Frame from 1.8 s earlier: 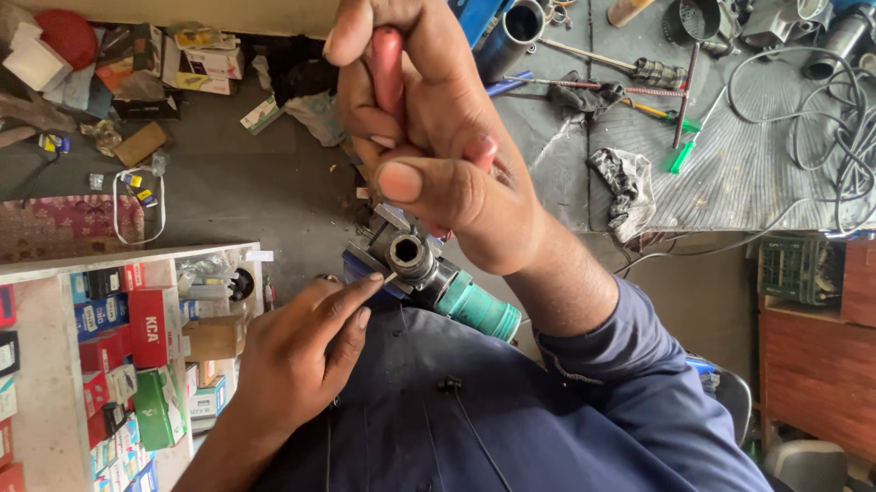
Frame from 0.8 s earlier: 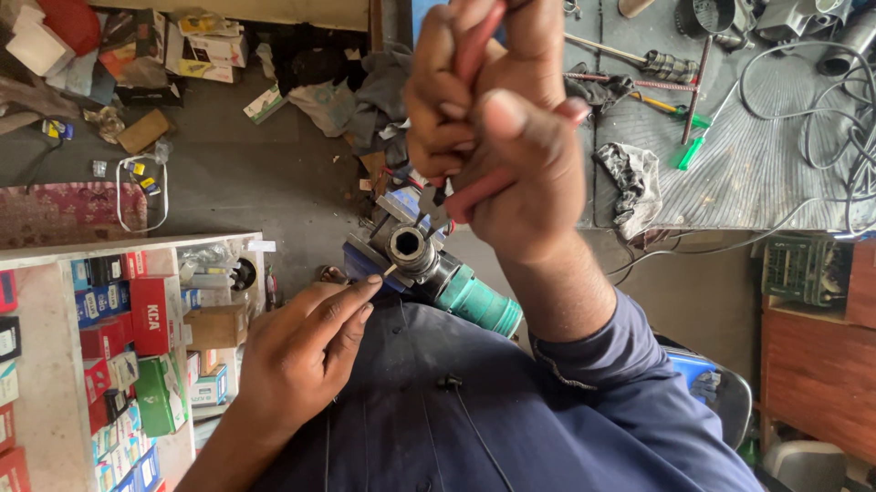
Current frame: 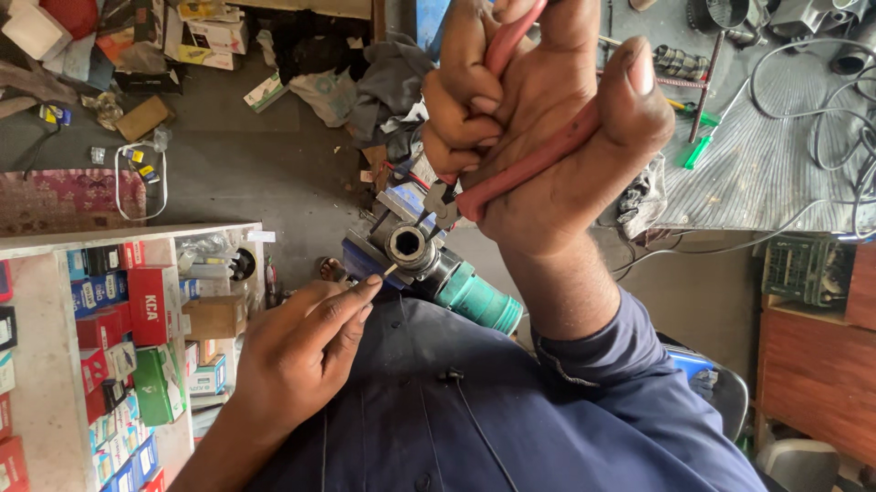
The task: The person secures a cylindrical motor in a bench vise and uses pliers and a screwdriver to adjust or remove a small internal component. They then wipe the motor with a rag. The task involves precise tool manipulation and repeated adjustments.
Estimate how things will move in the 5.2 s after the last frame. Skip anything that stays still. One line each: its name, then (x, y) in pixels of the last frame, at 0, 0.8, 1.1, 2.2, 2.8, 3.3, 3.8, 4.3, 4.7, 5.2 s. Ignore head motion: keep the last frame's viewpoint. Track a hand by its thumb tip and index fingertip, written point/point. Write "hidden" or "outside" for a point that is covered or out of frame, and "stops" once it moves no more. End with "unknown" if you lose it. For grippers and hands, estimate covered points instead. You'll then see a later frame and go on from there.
red-handled circlip pliers: (461, 191) (458, 192) (455, 193) (453, 184) (454, 190) (451, 199) (449, 197) (442, 199) (464, 189) (469, 189)
thin yellow screwdriver: (385, 275) (388, 273) (409, 273) (398, 277) stops
left hand: (367, 308)/(374, 275) (367, 317)/(378, 281) (388, 319)/(401, 275) (374, 315)/(386, 284) (376, 310)/(387, 278) (377, 311)/(390, 282) (377, 311)/(390, 280) (375, 306)/(390, 273) (375, 306)/(386, 282) (374, 311)/(387, 283)
right hand: (651, 70)/(509, 75) (652, 86)/(502, 75) (650, 89)/(510, 86) (612, 97)/(479, 48) (618, 84)/(484, 56) (605, 76)/(479, 71) (608, 62)/(475, 106) (594, 89)/(465, 87) (651, 73)/(520, 75) (664, 81)/(528, 73)

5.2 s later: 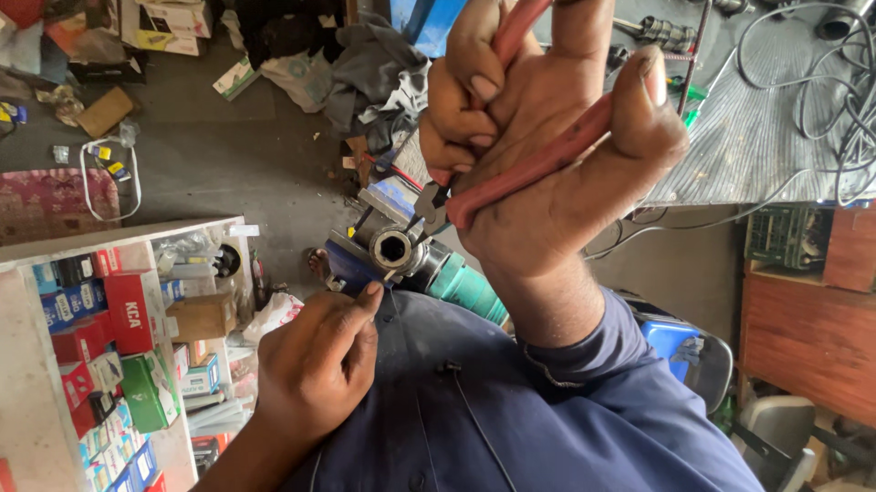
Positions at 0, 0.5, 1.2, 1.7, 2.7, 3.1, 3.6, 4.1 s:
red-handled circlip pliers: (453, 194) (446, 191) (434, 195) (443, 194) (444, 201) (447, 206) (434, 187) (435, 186)
right hand: (663, 70)/(513, 63) (672, 76)/(515, 72) (678, 95)/(507, 75) (710, 116)/(516, 92) (713, 78)/(549, 36) (686, 113)/(542, 62) (663, 91)/(513, 83) (666, 93)/(513, 75)

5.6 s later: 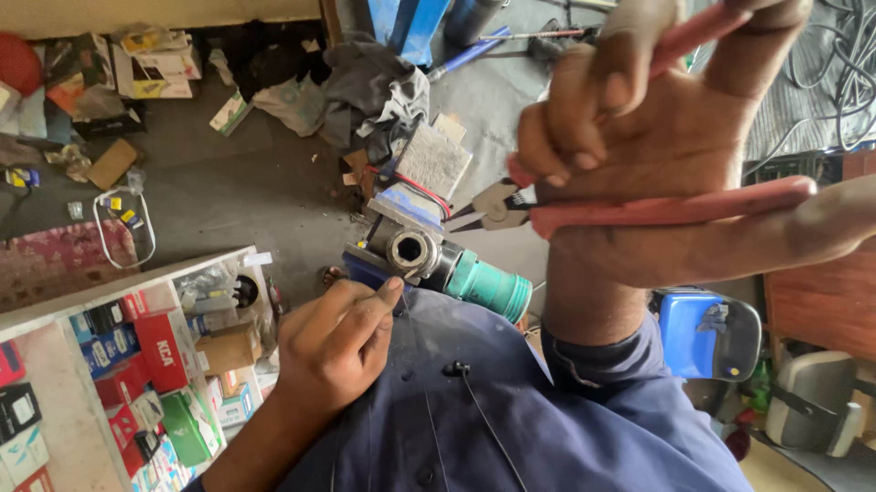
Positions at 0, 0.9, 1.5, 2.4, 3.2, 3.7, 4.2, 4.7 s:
red-handled circlip pliers: (537, 200) (504, 208) (506, 207) (515, 228) (511, 218) stops
thin yellow screwdriver: (407, 276) (401, 282) (401, 283) (402, 286) (397, 286) (398, 285) (400, 284) (376, 279)
left hand: (386, 302)/(397, 284) (386, 298)/(394, 284) (393, 300)/(395, 285) (390, 299)/(398, 286) (392, 301)/(393, 290) (385, 305)/(396, 289) (384, 308)/(395, 287) (355, 302)/(367, 284)
right hand: outside (668, 174)/(586, 118) (671, 184)/(597, 110) (686, 235)/(626, 149) (680, 197)/(617, 149) (663, 187)/(606, 150) (667, 188)/(608, 152) (678, 188)/(617, 143)

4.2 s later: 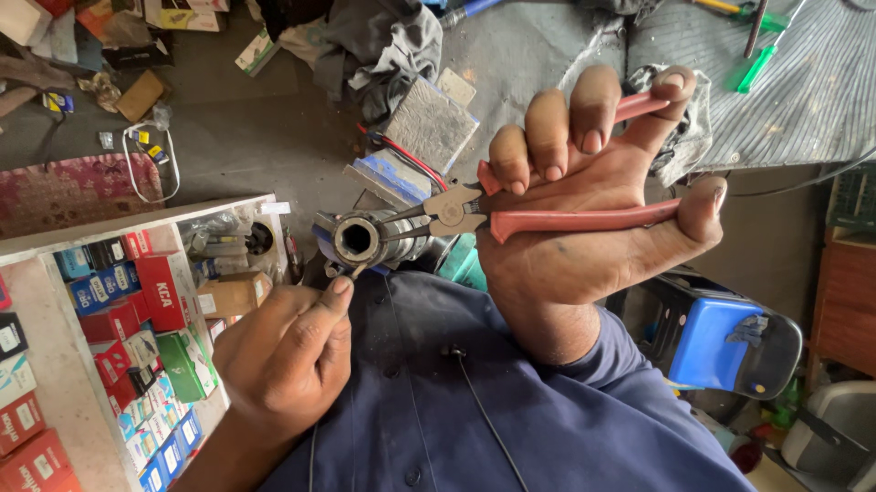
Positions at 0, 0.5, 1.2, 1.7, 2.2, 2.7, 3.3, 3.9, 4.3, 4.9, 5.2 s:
red-handled circlip pliers: (495, 204) (506, 202) (527, 206) (527, 204) (518, 202) (525, 188) (507, 200) (587, 198) (582, 166) (576, 119) (559, 132)
thin yellow screwdriver: (355, 273) (324, 264) (320, 264) (343, 260) (343, 256) (340, 255) (336, 264) (328, 265) (345, 257) (337, 256) (338, 257)
left hand: (336, 297)/(344, 278) (300, 288)/(308, 271) (284, 301)/(298, 271) (323, 283)/(320, 266) (317, 276)/(325, 263) (319, 269)/(321, 256) (328, 277)/(322, 253) (325, 276)/(300, 279) (354, 262)/(332, 261) (341, 269)/(314, 267) (342, 268)/(313, 268)
right hand: (715, 195)/(639, 134) (732, 196)/(654, 123) (762, 196)/(680, 122) (768, 193)/(687, 121) (760, 169)/(661, 134) (797, 179)/(666, 47) (735, 170)/(638, 73) (866, 186)/(726, 62) (380, 302)/(407, 195) (660, 104)/(706, 78) (536, 150)/(600, 113)

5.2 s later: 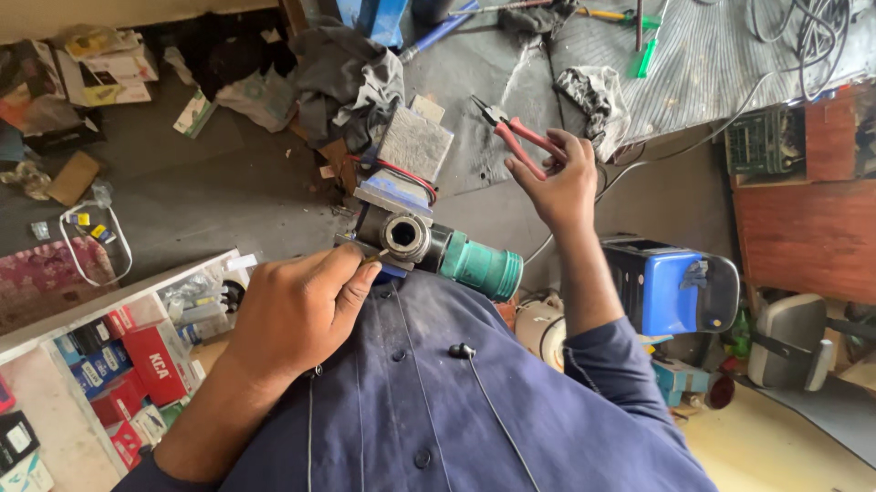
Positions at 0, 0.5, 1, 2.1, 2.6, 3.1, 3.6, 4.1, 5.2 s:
red-handled circlip pliers: (512, 133) (519, 131) (518, 161) (505, 170) (507, 167) (508, 170) (502, 171) (502, 170) (504, 179)
right hand: (498, 150)/(539, 113) (498, 125)/(524, 155) (521, 174)/(523, 147) (528, 171)/(529, 149) (519, 174)/(528, 136) (522, 176)/(528, 151) (513, 177)/(519, 146) (520, 178)/(528, 151) (516, 185)/(530, 159)

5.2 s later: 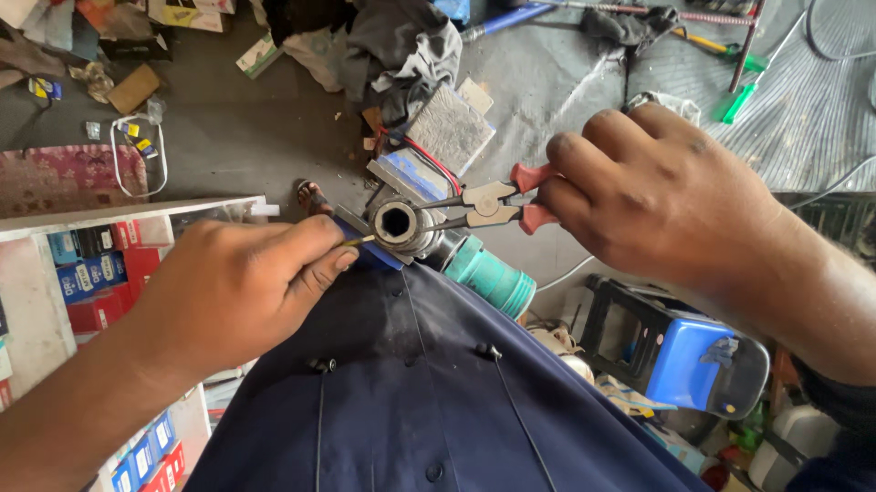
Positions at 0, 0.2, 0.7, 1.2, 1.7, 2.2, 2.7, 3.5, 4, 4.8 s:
red-handled circlip pliers: (528, 198) (532, 195) (533, 179) (537, 185) stops
left hand: (350, 261)/(324, 248) (342, 256)/(323, 239) (317, 278)/(332, 235) (334, 263)/(346, 226) (331, 264)/(343, 227) (334, 263)/(347, 226) (336, 251)/(338, 230) (340, 265)/(322, 239) (336, 276)/(325, 245) (472, 316)/(478, 301)
right hand: (540, 210)/(565, 183) (550, 210)/(570, 180) (550, 186)/(575, 150) (545, 191)/(586, 149) (544, 179)/(580, 140) (540, 198)/(576, 142) (543, 187)/(598, 159) (559, 185)/(582, 153) (548, 161)/(548, 103) (543, 185)/(555, 140)

